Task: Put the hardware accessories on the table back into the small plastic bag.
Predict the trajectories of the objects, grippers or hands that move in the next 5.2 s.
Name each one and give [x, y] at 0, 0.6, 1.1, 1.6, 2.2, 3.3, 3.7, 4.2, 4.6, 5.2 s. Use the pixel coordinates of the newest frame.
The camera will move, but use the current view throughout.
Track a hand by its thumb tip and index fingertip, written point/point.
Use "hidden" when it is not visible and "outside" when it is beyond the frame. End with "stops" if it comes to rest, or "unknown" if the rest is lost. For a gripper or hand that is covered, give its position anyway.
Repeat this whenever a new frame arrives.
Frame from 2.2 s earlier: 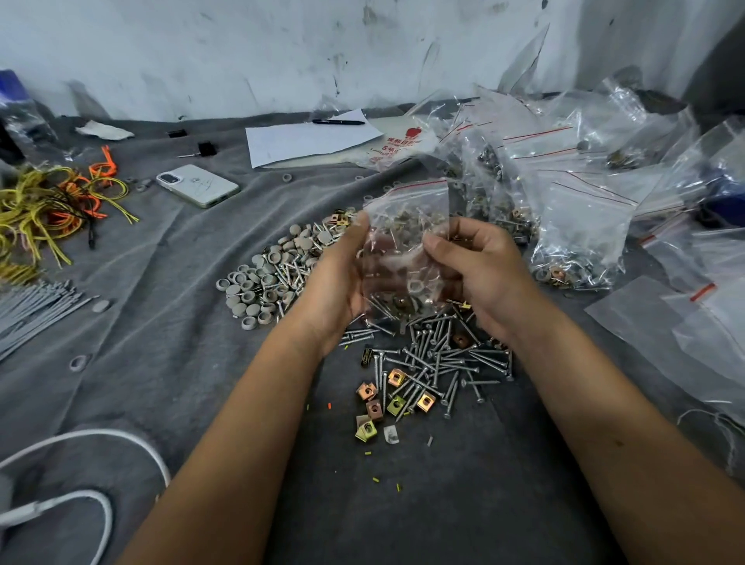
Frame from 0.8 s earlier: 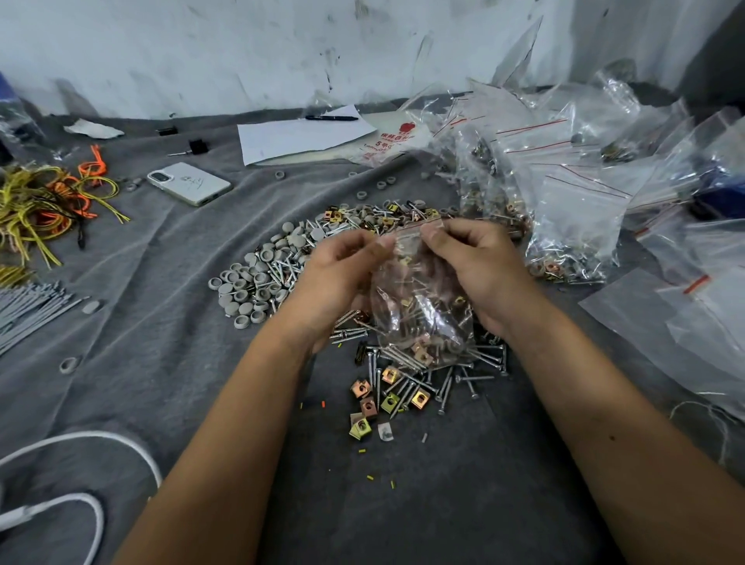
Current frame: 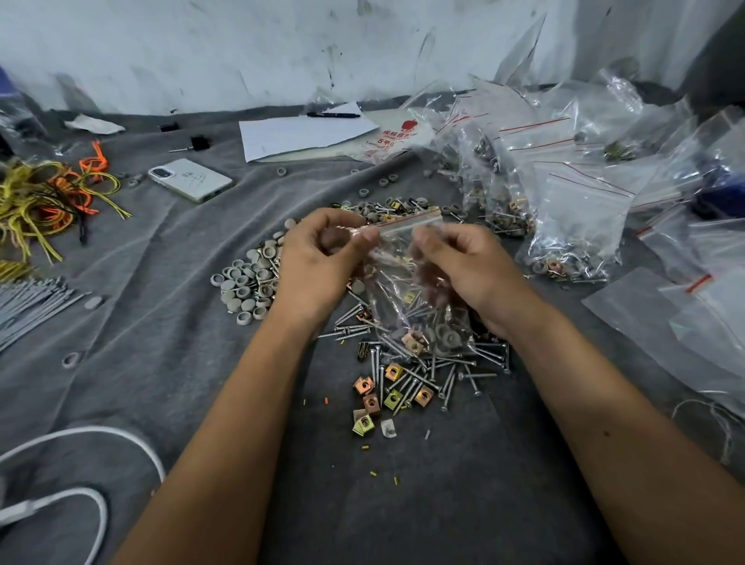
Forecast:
small zip bag filled with hardware: [413, 283] [417, 297] [415, 300] [419, 301] [416, 294] [428, 311] [429, 310] [422, 299] [414, 278] [420, 284]
left hand: [371, 230]/[365, 228] [397, 248]/[390, 245] [394, 256]/[388, 259] [398, 261]/[393, 260] [385, 252]/[380, 258] [387, 266]/[385, 265] [381, 262]/[382, 259] [381, 252]/[377, 257] [371, 230]/[373, 236] [382, 239]/[389, 242]
right hand: [416, 235]/[411, 258] [404, 243]/[398, 242] [403, 253]/[403, 246] [404, 249]/[402, 247] [429, 226]/[423, 231] [399, 264]/[402, 247] [405, 258]/[408, 246] [422, 246]/[429, 249] [451, 221]/[445, 229] [446, 219]/[442, 231]

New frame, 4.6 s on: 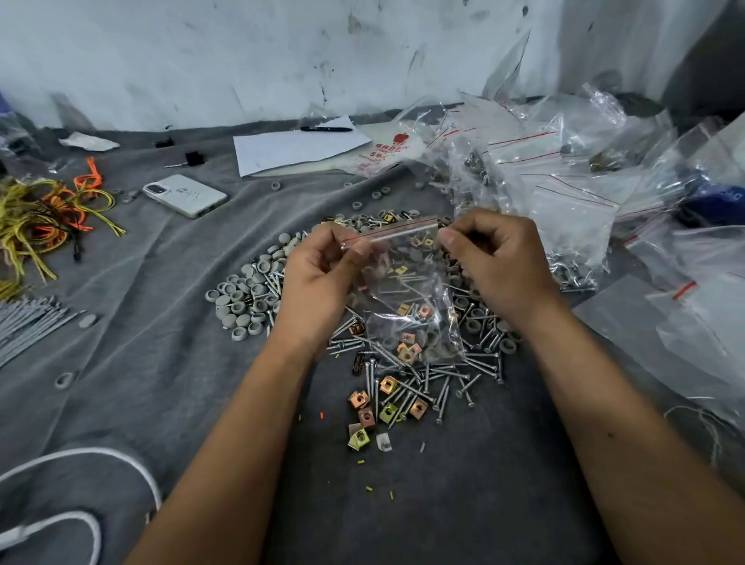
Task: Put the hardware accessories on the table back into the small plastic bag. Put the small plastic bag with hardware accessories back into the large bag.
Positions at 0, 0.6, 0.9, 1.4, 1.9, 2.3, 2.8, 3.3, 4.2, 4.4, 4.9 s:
small zip bag filled with hardware: [407, 291] [413, 298] [410, 302] [393, 281] [565, 212] stops
small clear zip bag with red strip: hidden hidden hidden hidden hidden [659, 318] [707, 357] outside [356, 257] [302, 242] [372, 249]
left hand: [365, 245]/[366, 250] [375, 253]/[382, 257] [387, 258]/[393, 260] [363, 236]/[364, 233] [561, 210]/[538, 182] [591, 254]/[592, 242] [653, 345]/[646, 329] [631, 256]/[639, 242] [304, 272]/[311, 275] [268, 234]/[265, 243] [368, 263]/[381, 267]
right hand: [442, 235]/[437, 242] [437, 233]/[433, 245] [414, 251]/[408, 256] [400, 280]/[398, 288] [559, 181]/[576, 193] [652, 274]/[673, 276] [688, 310]/[702, 312] [724, 192]/[735, 201] [404, 233]/[408, 234] [386, 231]/[402, 216] [377, 275]/[364, 266]

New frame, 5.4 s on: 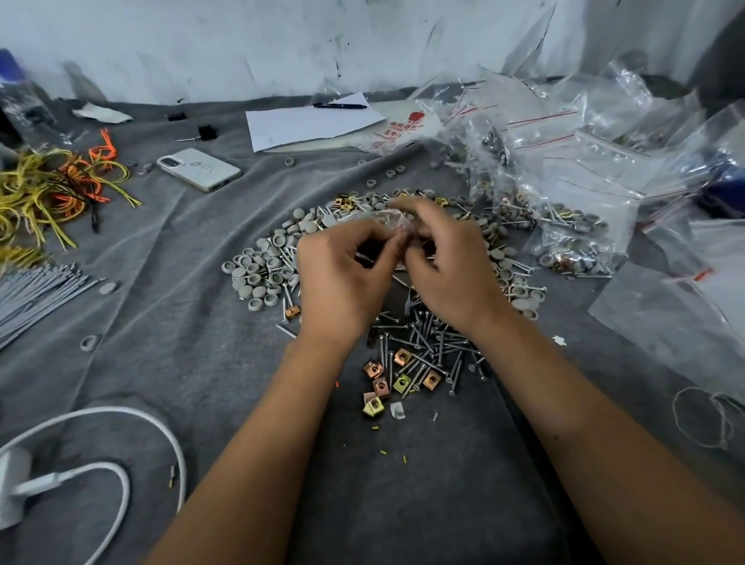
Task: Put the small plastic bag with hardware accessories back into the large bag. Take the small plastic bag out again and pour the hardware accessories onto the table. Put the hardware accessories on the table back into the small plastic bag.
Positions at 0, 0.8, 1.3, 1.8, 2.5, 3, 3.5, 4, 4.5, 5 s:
small clear zip bag with red strip: [390, 220] [361, 212] [330, 206] [370, 220] [370, 233] [357, 234] [360, 233] [365, 228] [362, 229] [353, 231]
long silver screw: hidden hidden [341, 326] [385, 253] hidden hidden hidden hidden hidden hidden
left hand: [402, 232]/[399, 240] [339, 224]/[331, 246] [318, 217]/[311, 222] [367, 255]/[372, 247] [370, 237]/[368, 250] [348, 228]/[353, 239] [356, 233]/[356, 249] [369, 237]/[368, 251] [357, 230]/[358, 242] [337, 224]/[341, 235]
right hand: [409, 239]/[393, 205] [408, 219]/[409, 236] [355, 329]/[361, 308] [398, 254]/[400, 257] [396, 257]/[401, 244] [384, 245]/[389, 235] [386, 306]/[393, 300] [388, 264]/[401, 250] [379, 258]/[380, 250] [363, 326]/[371, 312]

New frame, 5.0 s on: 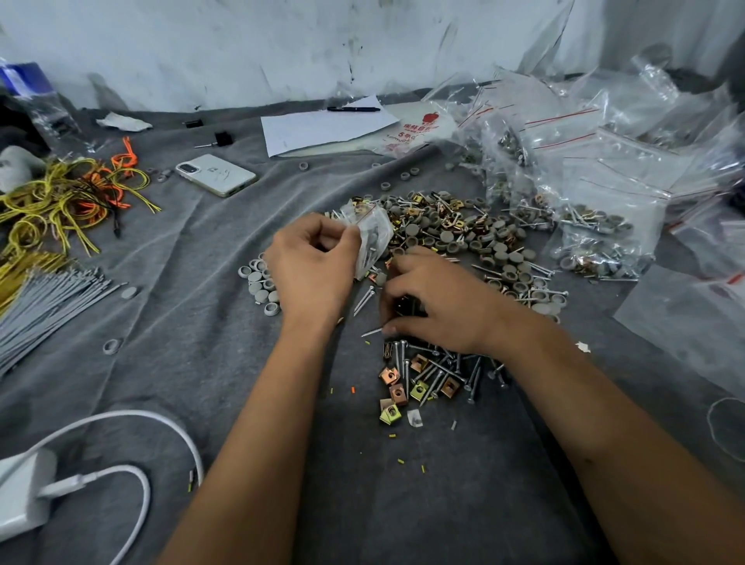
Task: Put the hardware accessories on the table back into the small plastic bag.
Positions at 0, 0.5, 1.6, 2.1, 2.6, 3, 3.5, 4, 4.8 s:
small clear zip bag with red strip: [368, 235] [382, 239] [334, 213] [320, 225] [242, 190] [335, 240] [321, 240] [376, 246] [304, 223]
long silver screw: [374, 332] [399, 258] hidden hidden hidden hidden hidden hidden hidden
left hand: [352, 228]/[356, 239] [376, 236]/[374, 250] [312, 218]/[316, 214] [300, 226]/[295, 221] [233, 178]/[229, 201] [386, 251]/[384, 268] [385, 243]/[385, 259] [393, 238]/[391, 257] [291, 209]/[278, 227]
right hand: [378, 331]/[386, 317] [405, 252]/[412, 241] [379, 310]/[385, 298] [412, 247]/[402, 232] [414, 246]/[411, 234] [415, 239]/[419, 234] [408, 270]/[399, 261] [403, 255]/[400, 240] [380, 297]/[366, 277]

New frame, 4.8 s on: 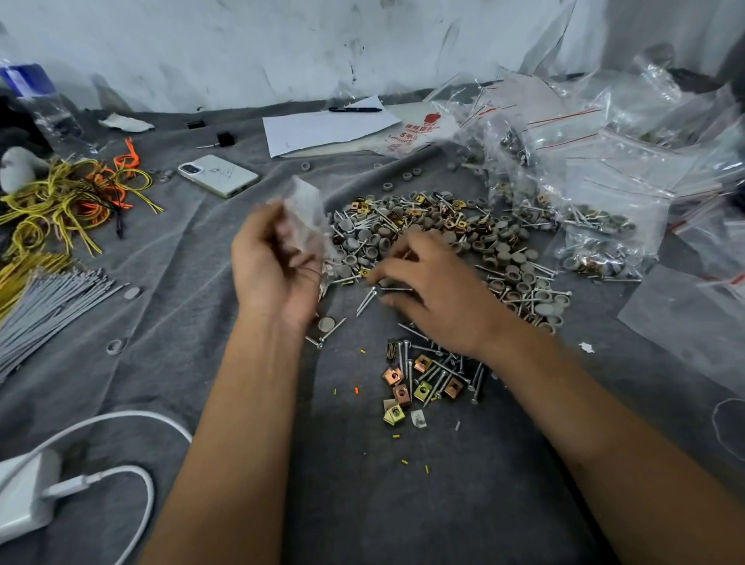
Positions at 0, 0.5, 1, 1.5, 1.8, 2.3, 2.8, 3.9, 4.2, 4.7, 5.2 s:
small clear zip bag with red strip: [307, 224] [285, 221] [392, 248] [392, 242] [394, 248] [387, 243] [385, 243] [429, 222] [441, 239] [365, 253] [362, 268]
left hand: [294, 209]/[281, 227] [263, 191]/[260, 213] [394, 249]/[393, 265] [393, 238]/[388, 256] [394, 244]/[392, 263] [387, 235]/[385, 254] [385, 236]/[385, 250] [376, 210]/[410, 229] [387, 247]/[400, 260] [317, 234]/[322, 262] [338, 242]/[345, 217]
right hand: [383, 298]/[369, 277] [385, 277]/[385, 276] [420, 228]/[426, 227] [415, 241]/[418, 234] [416, 240]/[419, 232] [418, 242]/[421, 236] [407, 250]/[400, 236] [460, 185]/[455, 167] [482, 198]/[472, 185] [470, 220]/[461, 231] [470, 281]/[469, 276]

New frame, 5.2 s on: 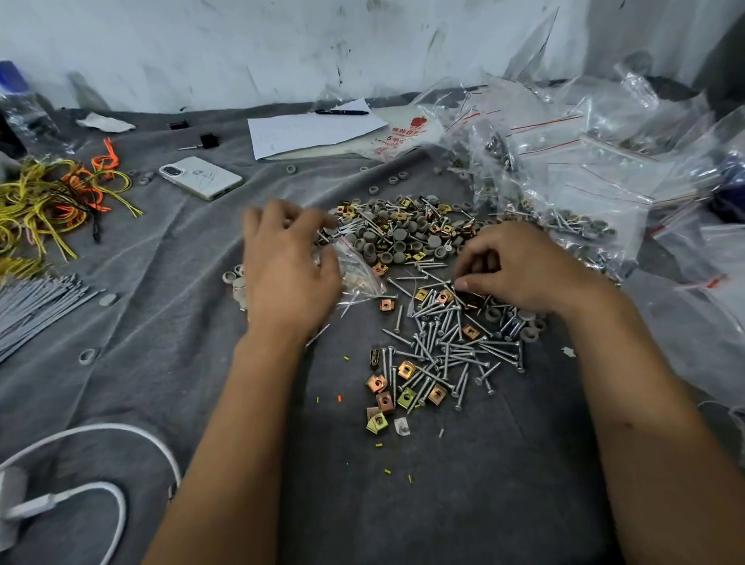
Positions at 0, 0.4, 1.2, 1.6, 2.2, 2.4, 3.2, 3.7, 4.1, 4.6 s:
small clear zip bag with red strip: [347, 274] [360, 279] [364, 292] [376, 282] [417, 285] [441, 294] [432, 289] [430, 276] [423, 267] [433, 283]
left hand: [322, 247]/[329, 222] [344, 269]/[373, 263] [369, 279]/[373, 272] [384, 267]/[386, 259] [414, 271]/[418, 264] [435, 274]/[439, 269] [427, 267]/[430, 265] [417, 258]/[422, 255] [408, 256]/[416, 250] [423, 268]/[426, 264]
right hand: [455, 286]/[453, 281] [409, 260]/[409, 253] [398, 269]/[400, 266] [395, 287]/[385, 272] [489, 225]/[481, 225] [496, 288]/[495, 279] [445, 270]/[441, 263] [482, 246]/[479, 237] [472, 282]/[478, 259] [453, 254]/[449, 247]

